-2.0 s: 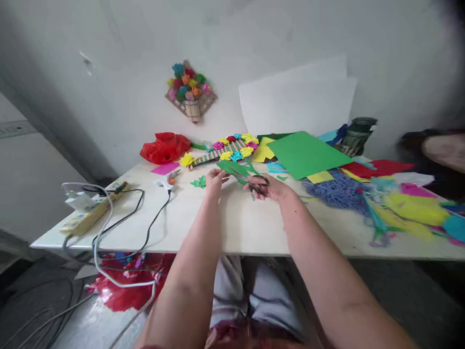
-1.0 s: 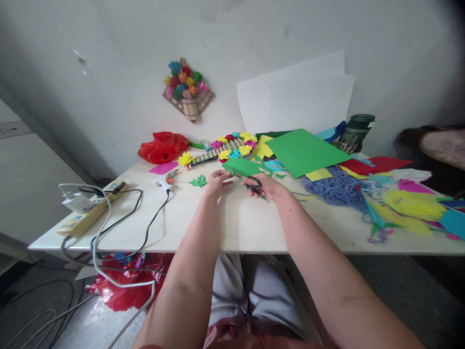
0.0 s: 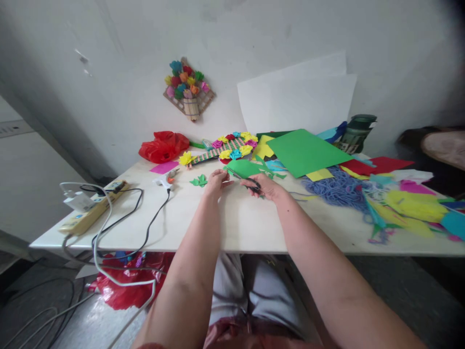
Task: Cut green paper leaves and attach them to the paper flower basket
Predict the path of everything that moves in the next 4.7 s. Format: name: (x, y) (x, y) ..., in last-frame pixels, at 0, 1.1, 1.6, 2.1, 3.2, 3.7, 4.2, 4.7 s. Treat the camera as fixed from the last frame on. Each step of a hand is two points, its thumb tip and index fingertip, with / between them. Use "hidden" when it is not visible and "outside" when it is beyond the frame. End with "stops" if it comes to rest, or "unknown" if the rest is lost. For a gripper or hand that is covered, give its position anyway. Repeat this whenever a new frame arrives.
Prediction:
left hand: (230, 170)/(225, 174) (228, 167)/(224, 173) (229, 166)/(225, 173) (232, 171)/(226, 171) (233, 172)/(224, 166) (232, 173)/(224, 164) (232, 172)/(225, 166) (232, 172)/(225, 169)

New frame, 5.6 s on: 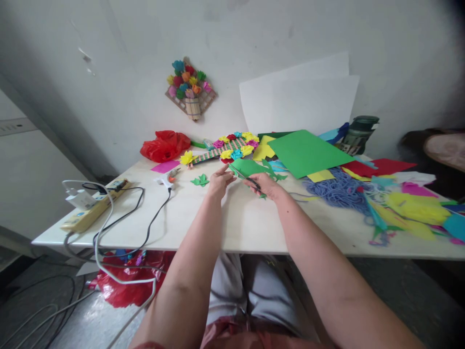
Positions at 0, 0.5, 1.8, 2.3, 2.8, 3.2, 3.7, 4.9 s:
jagged green paper piece: (248, 167) (248, 167) (250, 169) (250, 170) (250, 177) (250, 186) (254, 196) (254, 196)
small green paper leaf: hidden hidden hidden hidden hidden hidden (235, 173) (245, 178)
left hand: (233, 174)/(230, 164) (232, 174)/(224, 161) (238, 174)/(233, 172) (237, 174)/(234, 173) (237, 174)/(234, 173) (236, 175)/(233, 173) (237, 174)/(233, 172) (243, 180)/(243, 175)

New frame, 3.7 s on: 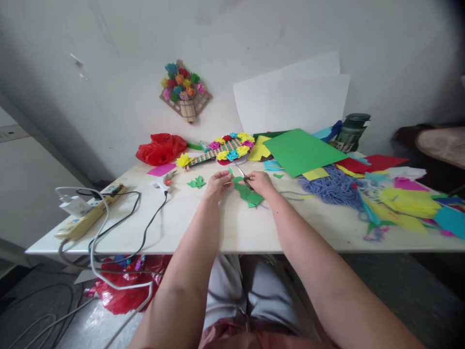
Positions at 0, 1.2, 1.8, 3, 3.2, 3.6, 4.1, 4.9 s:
black-handled scissors: (243, 175) (245, 189) stops
small green paper leaf: (231, 174) (240, 179) (241, 178) (243, 178) (242, 178) (243, 176) (245, 176) (246, 178)
left hand: (233, 175)/(229, 173) (239, 181)/(239, 176) (239, 181)/(239, 176) (244, 182)/(241, 181) (244, 179)/(240, 182) (244, 178)/(239, 183) (248, 177)/(243, 183) (246, 175)/(240, 182)
right hand: (239, 182)/(243, 179) (242, 177)/(241, 178) (243, 177)/(242, 179) (244, 178)/(244, 178) (243, 177)/(244, 178) (241, 174)/(244, 178) (243, 171)/(248, 176) (246, 170)/(254, 176)

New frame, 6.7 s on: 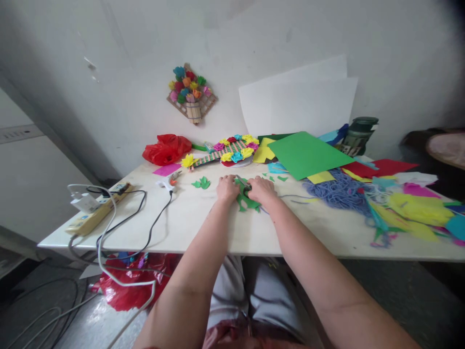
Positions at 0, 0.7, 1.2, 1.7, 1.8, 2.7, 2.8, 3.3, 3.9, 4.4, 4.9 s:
black-handled scissors: (247, 188) (264, 177) (266, 177) (272, 179) (272, 179) (272, 179) (272, 179) (272, 179) (272, 179) (272, 179) (266, 174)
jagged green paper piece: (245, 196) (251, 192) (253, 192) (247, 188) (247, 188) (248, 185) (249, 184) (251, 190) (256, 190) (256, 193) (245, 196)
left hand: (237, 185)/(236, 177) (234, 184)/(235, 179) (237, 187)/(238, 181) (233, 185)/(234, 179) (233, 185)/(234, 179) (236, 184)/(238, 178) (238, 189)/(243, 183) (240, 190)/(241, 188) (237, 172)/(237, 184) (243, 176)/(238, 180) (241, 174)/(236, 181)
right hand: (251, 191)/(248, 184) (266, 182)/(265, 178) (267, 181)/(268, 180) (247, 198)/(245, 194) (249, 197)/(244, 194) (246, 194)/(243, 191) (247, 194)/(242, 190) (249, 193)/(245, 187) (252, 179)/(250, 184) (246, 182)/(245, 186) (269, 180)/(269, 178)

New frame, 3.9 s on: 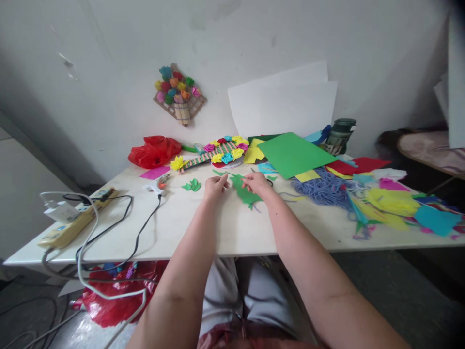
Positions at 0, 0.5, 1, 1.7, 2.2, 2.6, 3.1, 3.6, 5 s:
black-handled scissors: (264, 179) (264, 179) (256, 174) (258, 178) (251, 174) (251, 167) (238, 181) stops
jagged green paper piece: (246, 191) (246, 194) (236, 197) stops
left hand: (227, 173)/(228, 185) (233, 177)/(228, 182) (231, 175)/(226, 182) (228, 176)/(226, 178) (225, 174)/(223, 177) (219, 174)/(220, 173) (212, 172)/(213, 172) (223, 172)/(225, 173) (225, 173)/(223, 174)
right hand: (242, 180)/(240, 185) (236, 184)/(236, 187) (259, 180)/(259, 179) (259, 183)/(263, 181) (253, 181)/(252, 173) (248, 172)/(248, 166) (236, 182)/(241, 186) stops

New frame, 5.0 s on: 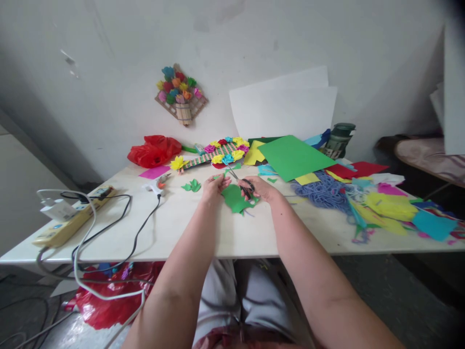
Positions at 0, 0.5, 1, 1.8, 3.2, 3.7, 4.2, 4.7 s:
black-handled scissors: (240, 182) (250, 180) (256, 178) (258, 171) (253, 169) (255, 169) (242, 179) (242, 181)
jagged green paper piece: (235, 199) (235, 199) (242, 200) (235, 193) (237, 177) (218, 163) (210, 163) (210, 163)
thin green paper strip: (227, 170) (238, 169) (241, 181) (241, 181) hidden hidden hidden hidden
left hand: (225, 174)/(223, 175) (229, 175)/(228, 176) (243, 195)/(238, 186) (219, 173)/(218, 178) (229, 175)/(234, 177) (221, 172)/(222, 172) (216, 170)/(216, 172) (215, 170)/(215, 171)
right hand: (236, 181)/(241, 188) (240, 177)/(247, 181) (248, 172)/(254, 178) (253, 162)/(256, 171) (253, 161)/(250, 168) (250, 164)/(252, 170) (237, 180)/(240, 183) (234, 182)/(240, 186)

